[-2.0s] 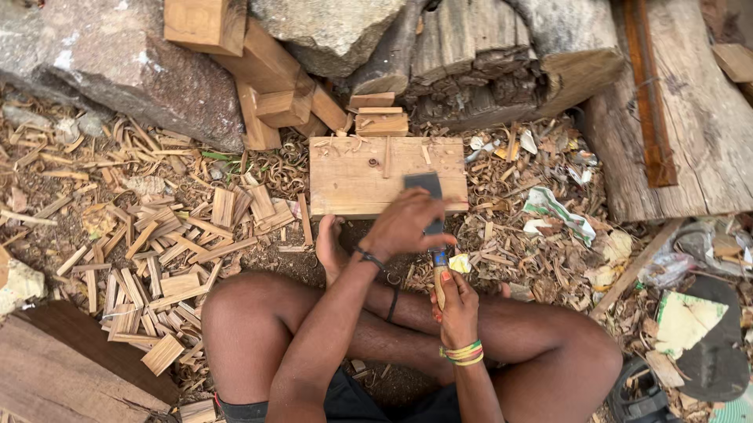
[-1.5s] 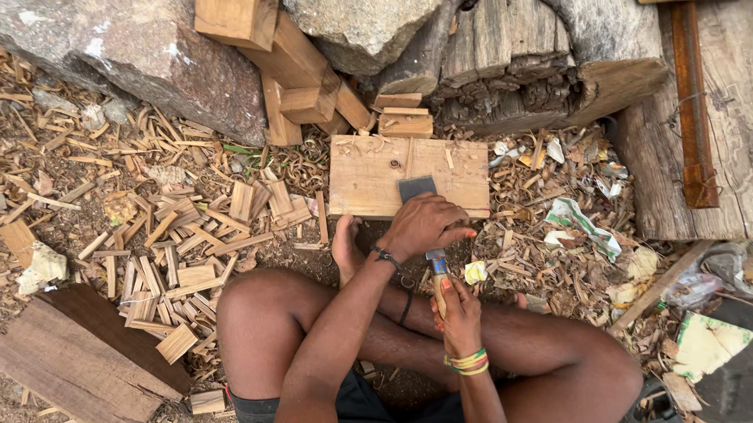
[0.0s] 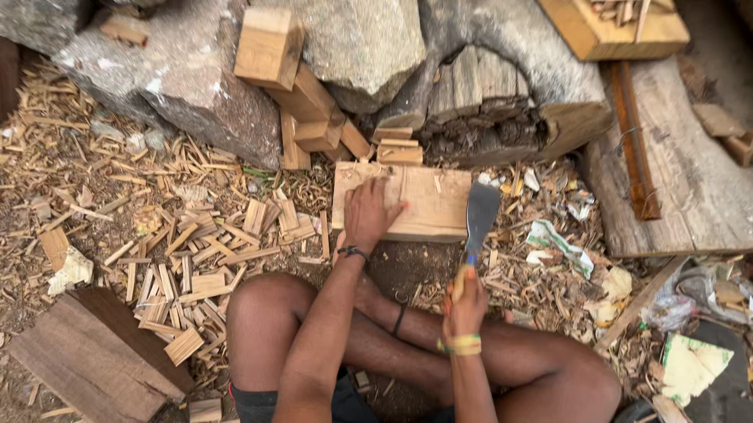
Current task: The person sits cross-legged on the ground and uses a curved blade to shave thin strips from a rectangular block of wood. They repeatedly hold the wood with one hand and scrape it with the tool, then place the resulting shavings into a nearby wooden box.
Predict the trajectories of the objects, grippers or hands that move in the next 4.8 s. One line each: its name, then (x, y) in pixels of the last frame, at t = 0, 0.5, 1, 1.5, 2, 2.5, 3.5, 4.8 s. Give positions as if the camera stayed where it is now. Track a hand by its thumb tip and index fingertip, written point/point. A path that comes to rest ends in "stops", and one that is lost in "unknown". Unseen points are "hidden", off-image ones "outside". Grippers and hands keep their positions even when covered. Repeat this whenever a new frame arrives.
wide-bladed chisel with wooden handle: (475, 241) (440, 261) (424, 249) (523, 259) (410, 241) (406, 232) (423, 239) (422, 233)
thin wooden strip: (395, 187) (362, 184) (327, 182) (342, 172) (483, 70) hidden hidden hidden
left hand: (406, 204)/(384, 177) (358, 201)/(349, 200) (330, 196)/(318, 203) (343, 188)/(330, 191) (478, 88)/(457, 90) outside (177, 255)/(151, 238) (221, 260)/(216, 255)
right hand: (472, 273)/(459, 275) (447, 291)/(438, 298) (429, 277)/(422, 283) (506, 285)/(498, 290) (419, 274)/(425, 269) (421, 266)/(415, 266) (419, 271)/(420, 278) (416, 263)/(418, 271)

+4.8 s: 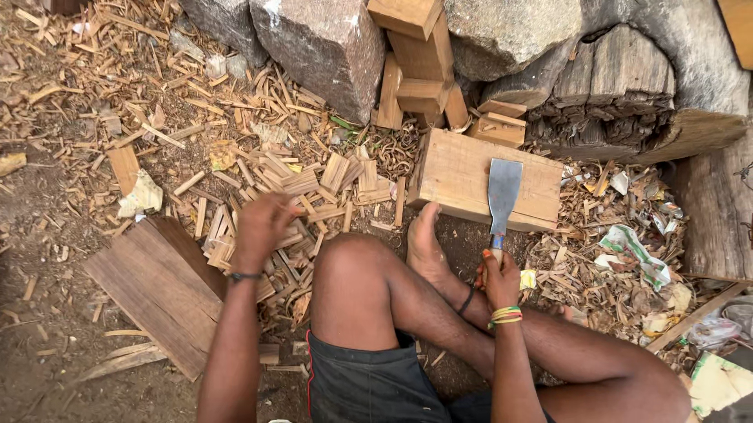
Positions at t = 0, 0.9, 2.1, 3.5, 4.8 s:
wide-bladed chisel with wooden handle: (499, 223) (495, 227) (509, 240) (501, 238) (514, 244)
thin wooden strip: hidden (273, 157) hidden (489, 163) (483, 165)
left hand: (295, 207)/(290, 200) (271, 174)/(275, 169) (491, 169)/(474, 165) (486, 181)/(475, 150) (475, 187)/(473, 151)
right hand: (486, 252)/(484, 259) (483, 255)/(482, 262) (500, 269)/(495, 270) (493, 269)/(489, 266) (506, 274)/(523, 255)

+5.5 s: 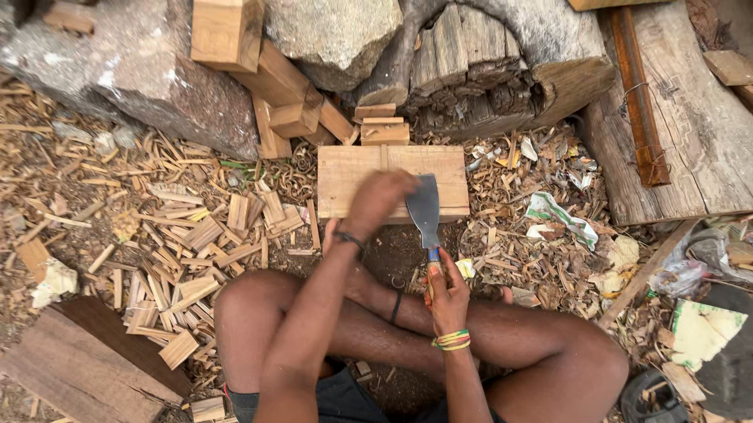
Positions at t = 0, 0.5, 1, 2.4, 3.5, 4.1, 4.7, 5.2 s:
wide-bladed chisel with wooden handle: (431, 237) (424, 234) (424, 236) (424, 246) (422, 244) stops
left hand: (407, 194)/(417, 188) (372, 163)/(373, 163) (392, 162)/(376, 169) (459, 257)/(453, 236) (457, 254)/(450, 232) (457, 257)/(450, 234) (454, 257)/(450, 231) (453, 249)/(438, 237)
right hand: (433, 269)/(442, 249) (424, 266)/(434, 246) (425, 267)/(434, 246) (433, 277)/(439, 259) (430, 276)/(439, 259) (429, 277)/(439, 262) (424, 278)/(437, 261) (422, 279)/(431, 260)

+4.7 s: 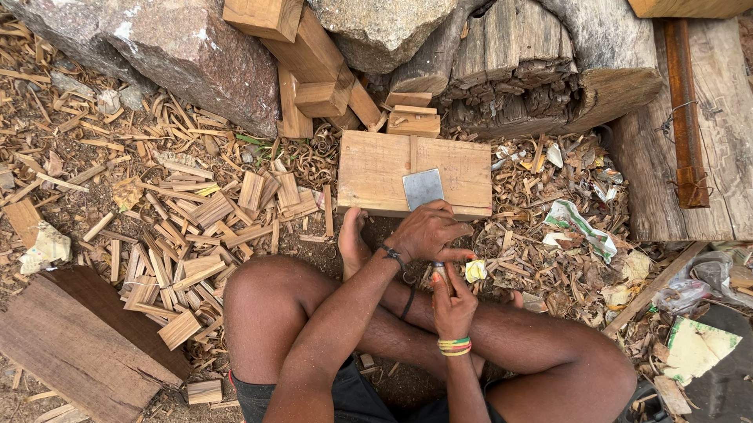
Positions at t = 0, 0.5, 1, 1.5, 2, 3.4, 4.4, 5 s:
wide-bladed chisel with wooden handle: (434, 242) (432, 240) (424, 231) (426, 206) (414, 204) (456, 242) (456, 239) (443, 239)
left hand: (471, 258)/(469, 231) (472, 250)/(455, 235) (467, 234)/(438, 224) (470, 208)/(442, 200) (459, 214)/(453, 191) (420, 176)/(415, 145) (416, 172)/(410, 148) (450, 218)/(447, 169)
right hand: (436, 275)/(450, 259) (434, 276)/(444, 257) (422, 267)/(434, 245) (423, 238)/(434, 221) (416, 227)/(422, 215) (458, 277)/(468, 258) (456, 274)/(467, 256) (452, 272)/(455, 255)

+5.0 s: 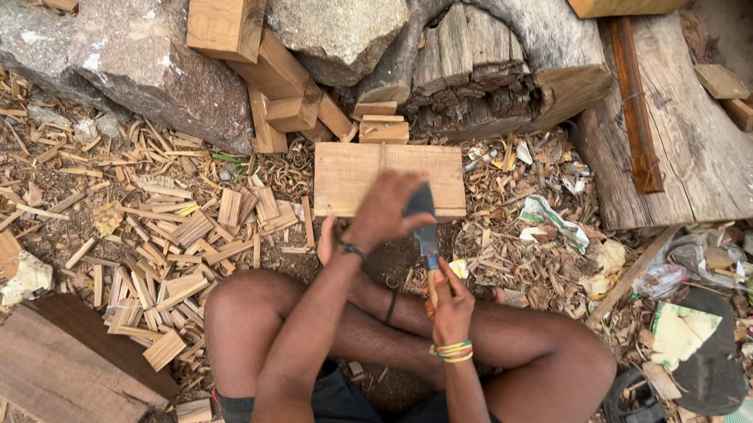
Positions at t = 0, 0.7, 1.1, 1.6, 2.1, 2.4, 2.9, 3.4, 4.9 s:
wide-bladed chisel with wooden handle: (428, 244) (414, 240) (409, 239) (402, 215) (401, 206) (431, 217) (421, 239) (420, 236) (435, 206)
left hand: (432, 223)/(425, 176) (450, 238)/(433, 232) (444, 230)/(427, 226) (438, 208)/(420, 202) (444, 193)/(434, 184) (473, 216)/(460, 210) (458, 234)/(443, 232) (458, 230)/(438, 229) (418, 190)/(415, 174)
right hand: (438, 276)/(441, 258) (428, 272)/(426, 256) (417, 269)/(419, 251) (405, 239)/(409, 225) (404, 231)/(409, 215) (436, 248)/(437, 233) (435, 269)/(434, 253) (434, 267)/(434, 249) (437, 231)/(439, 219)

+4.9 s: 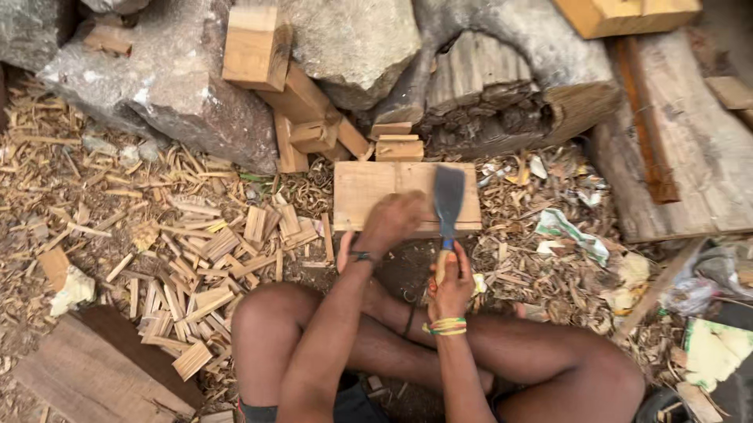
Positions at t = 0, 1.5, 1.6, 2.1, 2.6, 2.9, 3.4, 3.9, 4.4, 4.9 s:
wide-bladed chisel with wooden handle: (447, 228) (464, 261) (457, 259) (440, 255) (434, 258) (431, 256) (430, 235) (429, 224) (474, 247) (473, 253)
thin wooden strip: (397, 179) (417, 179) (413, 178) stops
left hand: (429, 213)/(426, 197) (446, 211)/(422, 167) (468, 233)/(458, 186) (475, 250)/(466, 241) (473, 248)/(458, 244) (470, 244)/(456, 239) (469, 220)/(453, 215) (462, 218)/(454, 209) (418, 208)/(408, 186) (421, 202)/(415, 179)
right hand: (450, 253)/(452, 241) (464, 287)/(475, 272) (461, 289)/(468, 272) (450, 288)/(454, 271) (443, 291)/(448, 271) (435, 289)/(443, 267) (431, 262)/(438, 244) (432, 257)/(436, 241) (475, 276)/(481, 261) (475, 280)/(482, 266)

